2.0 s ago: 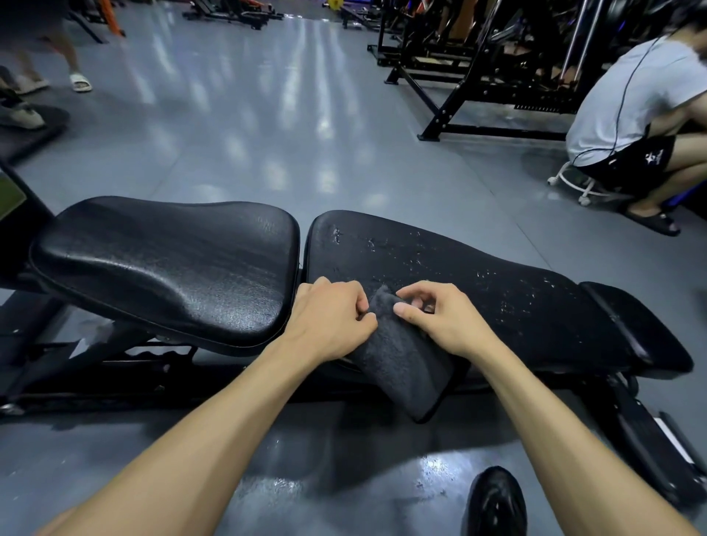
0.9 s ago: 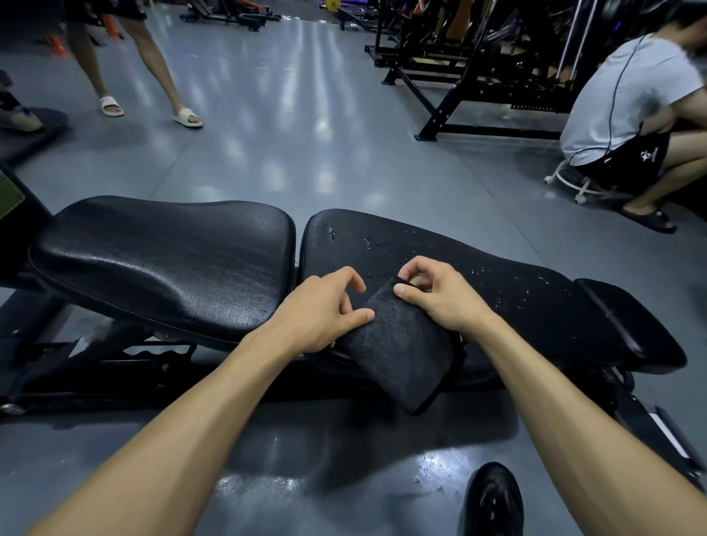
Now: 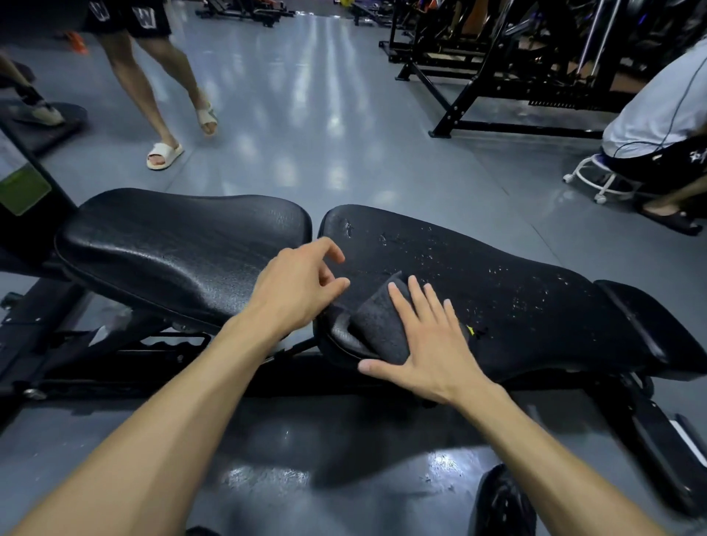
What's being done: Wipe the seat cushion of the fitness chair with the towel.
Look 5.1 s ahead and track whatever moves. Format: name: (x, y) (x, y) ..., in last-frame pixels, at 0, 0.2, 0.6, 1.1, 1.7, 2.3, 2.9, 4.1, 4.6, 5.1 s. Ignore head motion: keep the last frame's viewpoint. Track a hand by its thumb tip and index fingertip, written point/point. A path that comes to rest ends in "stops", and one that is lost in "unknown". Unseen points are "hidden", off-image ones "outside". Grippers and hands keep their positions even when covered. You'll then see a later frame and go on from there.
dark grey and yellow towel: (402, 327) (415, 315) (389, 318) (382, 279) (358, 255) (348, 253) (356, 212) (372, 253) (361, 224) (399, 216)
left hand: (347, 279)/(342, 263) (314, 288)/(311, 273) (291, 276)/(293, 265) (298, 266)/(304, 262) (277, 251)/(297, 242) (282, 242)/(302, 242) (310, 247)/(328, 252) (328, 267)/(338, 264) (327, 263)/(339, 262) (331, 246)/(338, 250)
right hand: (361, 367)/(393, 285) (386, 310)/(395, 265) (371, 311)/(367, 273) (357, 270)/(358, 235) (329, 259)/(325, 221) (327, 256)/(319, 220) (339, 206)/(342, 184) (356, 255)/(340, 222) (341, 228)/(328, 201) (384, 207)/(381, 207)

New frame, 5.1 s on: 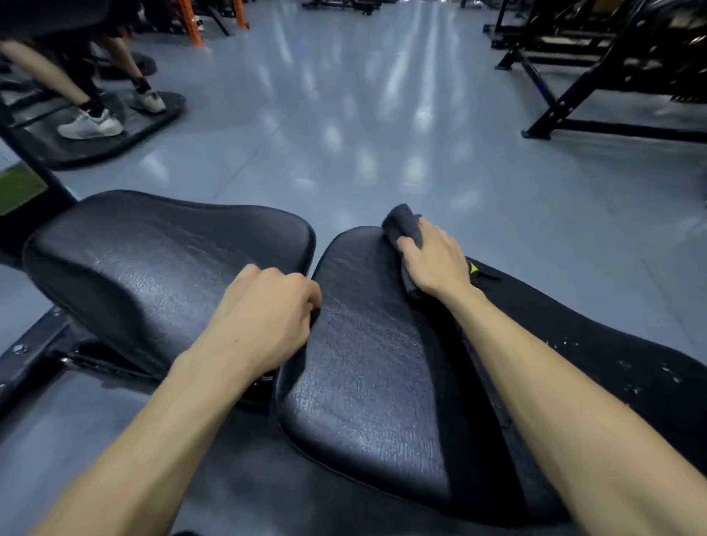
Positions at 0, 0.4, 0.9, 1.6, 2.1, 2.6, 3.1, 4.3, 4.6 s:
dark grey and yellow towel: (425, 252) (451, 282) (448, 298) (494, 413) (476, 461) (507, 464) (515, 466) (548, 415) (535, 418)
left hand: (307, 292)/(321, 294) (296, 312)/(311, 312) (291, 324)/(312, 316) (349, 343)/(344, 319) (365, 389)/(382, 380) (391, 350)/(418, 353) (415, 340)/(437, 347) (385, 377)/(408, 338) (384, 377)/(407, 339)
right hand: (406, 239)/(404, 236) (418, 270)/(429, 243) (413, 291)/(424, 253) (466, 401)/(473, 343) (445, 463)/(453, 395) (455, 481)/(483, 412) (456, 499)/(478, 418) (514, 440)/(501, 365) (495, 446)/(487, 373)

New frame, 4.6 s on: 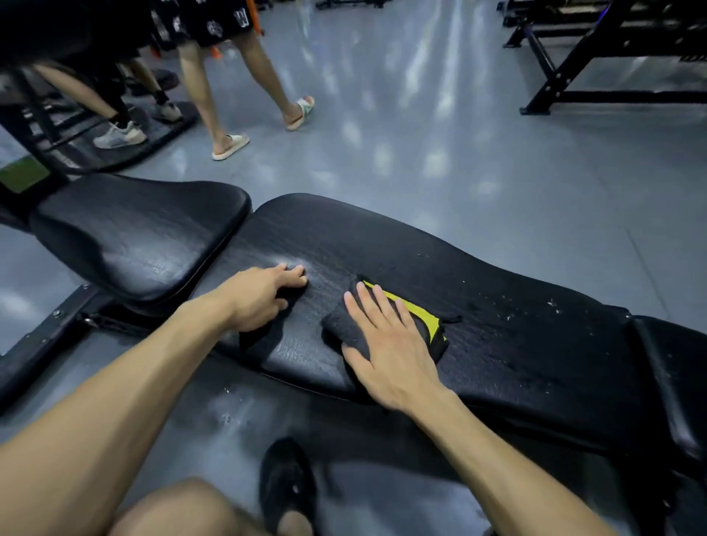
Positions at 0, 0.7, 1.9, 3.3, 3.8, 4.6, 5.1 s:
dark grey and yellow towel: (383, 325) (380, 282) (385, 299) (445, 373) (510, 383) (514, 309) (472, 280)
left hand: (279, 301)/(305, 275) (303, 289)/(302, 291) (304, 283)/(311, 271) (303, 288)/(310, 278) (363, 295)/(366, 280) (393, 296)/(394, 282) (394, 297)/(394, 280)
right hand: (346, 343)/(349, 292) (345, 294)/(354, 253) (358, 325)/(349, 278) (408, 386)/(422, 335) (472, 394)/(484, 345) (474, 306)/(491, 273) (436, 279)/(446, 246)

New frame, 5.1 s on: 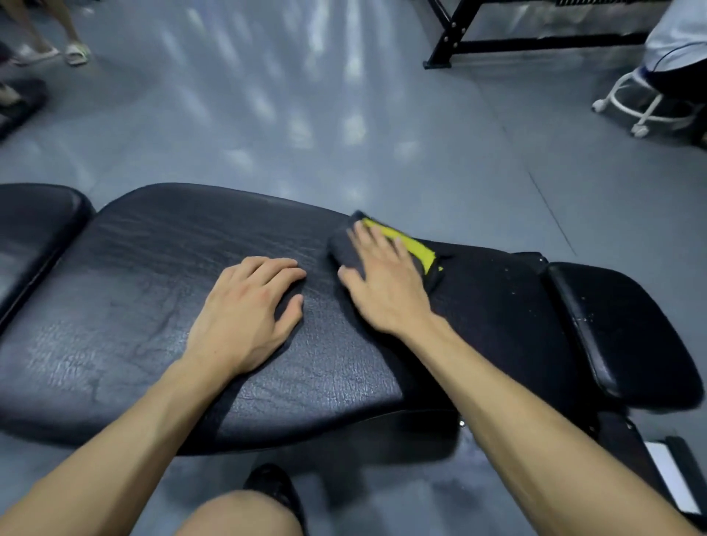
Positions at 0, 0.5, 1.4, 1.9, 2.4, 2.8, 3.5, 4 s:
dark grey and yellow towel: (387, 260) (380, 310) (553, 388) (544, 293) (501, 263) (526, 310) (514, 336) (640, 425)
left hand: (297, 298)/(297, 276) (297, 299)/(298, 278) (420, 310)/(428, 281) (432, 311)/(434, 291) (427, 310)/(435, 291) (426, 311)/(434, 293) (407, 302)/(414, 299) (439, 322)/(433, 314)
right hand: (345, 266)/(352, 224) (349, 339)/(342, 280) (503, 401)/(528, 343) (524, 283)/(539, 256) (490, 258)/(489, 248) (521, 330)/(512, 285) (511, 367)/(491, 311) (654, 409)/(622, 423)

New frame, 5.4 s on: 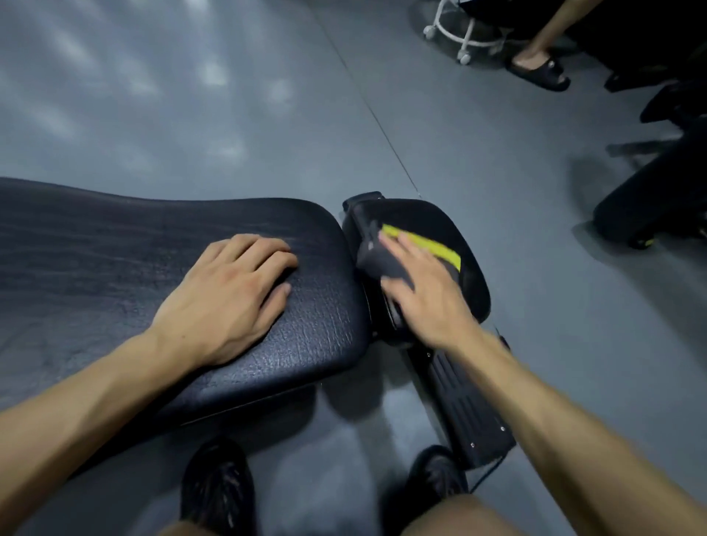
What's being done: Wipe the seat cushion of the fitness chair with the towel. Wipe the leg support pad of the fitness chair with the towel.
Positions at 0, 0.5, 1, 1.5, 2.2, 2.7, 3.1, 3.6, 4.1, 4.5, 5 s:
dark grey and yellow towel: (407, 261) (390, 238) (400, 261) (365, 273) (379, 219) (435, 207) (469, 283) (449, 287) (435, 299) (422, 331) (403, 392)
right hand: (383, 278)/(382, 231) (367, 257)/(361, 217) (378, 287)/(368, 239) (340, 315)/(319, 262) (358, 238)/(355, 199) (423, 196)/(424, 211) (437, 276)/(464, 252) (429, 277)/(442, 247) (400, 305)/(418, 260) (395, 351)/(393, 304) (416, 404)/(388, 393)

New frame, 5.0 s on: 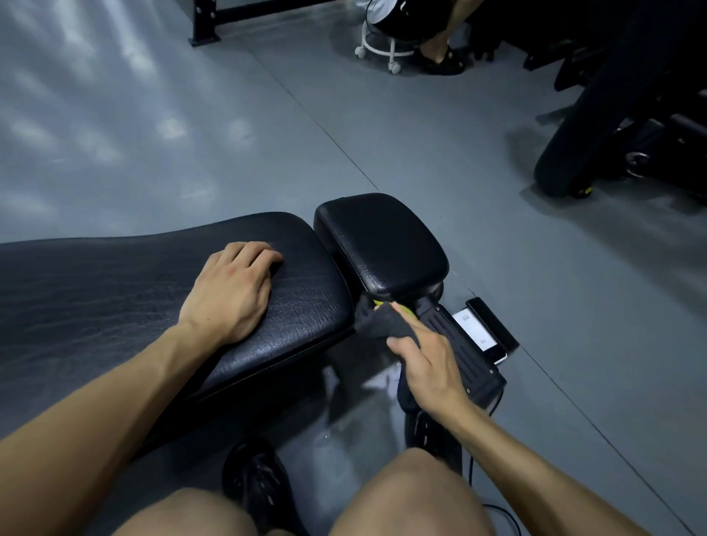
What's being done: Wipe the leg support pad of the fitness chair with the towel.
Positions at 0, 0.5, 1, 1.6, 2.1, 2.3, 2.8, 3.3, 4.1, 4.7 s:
dark grey and yellow towel: (381, 334) (366, 347) (433, 350) (434, 291) (448, 265) (435, 230) (413, 213) (427, 232) (412, 213) (348, 194)
left hand: (267, 274)/(274, 263) (266, 275)/(275, 264) (285, 271)/(291, 259) (317, 262)/(323, 251) stops
right hand: (393, 340)/(370, 337) (368, 314)/(358, 325) (447, 318)/(430, 329) (440, 267)/(449, 267) (439, 241)/(433, 251) (414, 207)/(413, 227) (392, 189)/(396, 202) (409, 209)/(405, 199) (384, 196)/(386, 209) (311, 195)/(325, 204)

